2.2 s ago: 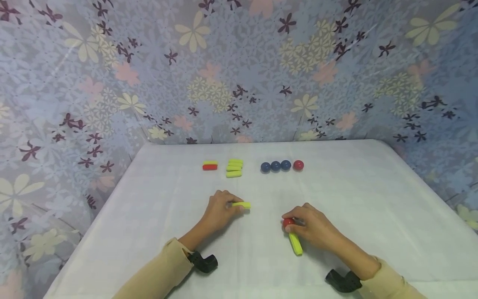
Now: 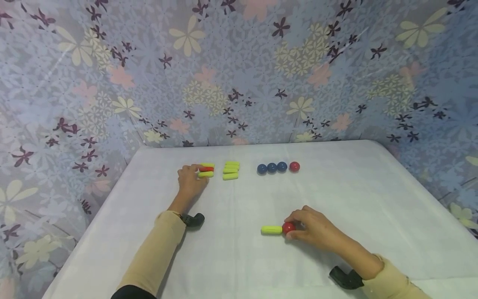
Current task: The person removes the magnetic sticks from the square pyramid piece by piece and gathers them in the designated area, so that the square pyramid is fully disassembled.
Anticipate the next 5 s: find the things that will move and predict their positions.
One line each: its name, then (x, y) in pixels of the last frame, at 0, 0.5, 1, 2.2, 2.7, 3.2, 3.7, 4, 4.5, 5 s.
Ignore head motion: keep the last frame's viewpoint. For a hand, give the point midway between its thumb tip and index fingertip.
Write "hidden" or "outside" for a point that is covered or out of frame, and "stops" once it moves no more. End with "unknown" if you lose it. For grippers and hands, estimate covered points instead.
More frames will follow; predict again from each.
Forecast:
yellow magnetic stick: (272, 230) (273, 230) (273, 230) (205, 179) stops
red magnetic ball: (288, 228) (289, 228) (289, 229) (289, 229) (289, 229) (288, 229) (288, 226) (297, 189) (306, 168) (305, 168)
left hand: (213, 173) (270, 223) (278, 229) (211, 179) (211, 180) (249, 240) (252, 255) stops
right hand: (291, 229) (291, 230) (292, 230) (292, 230) (292, 230) (292, 230) (291, 225) (301, 188) (311, 167) (311, 166)

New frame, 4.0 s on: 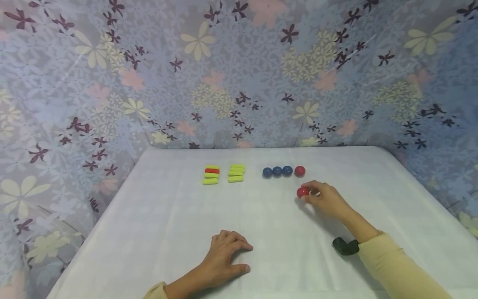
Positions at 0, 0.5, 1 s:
red magnetic ball: (302, 193) (311, 172) (311, 172)
right hand: (306, 192) (317, 171) (316, 170)

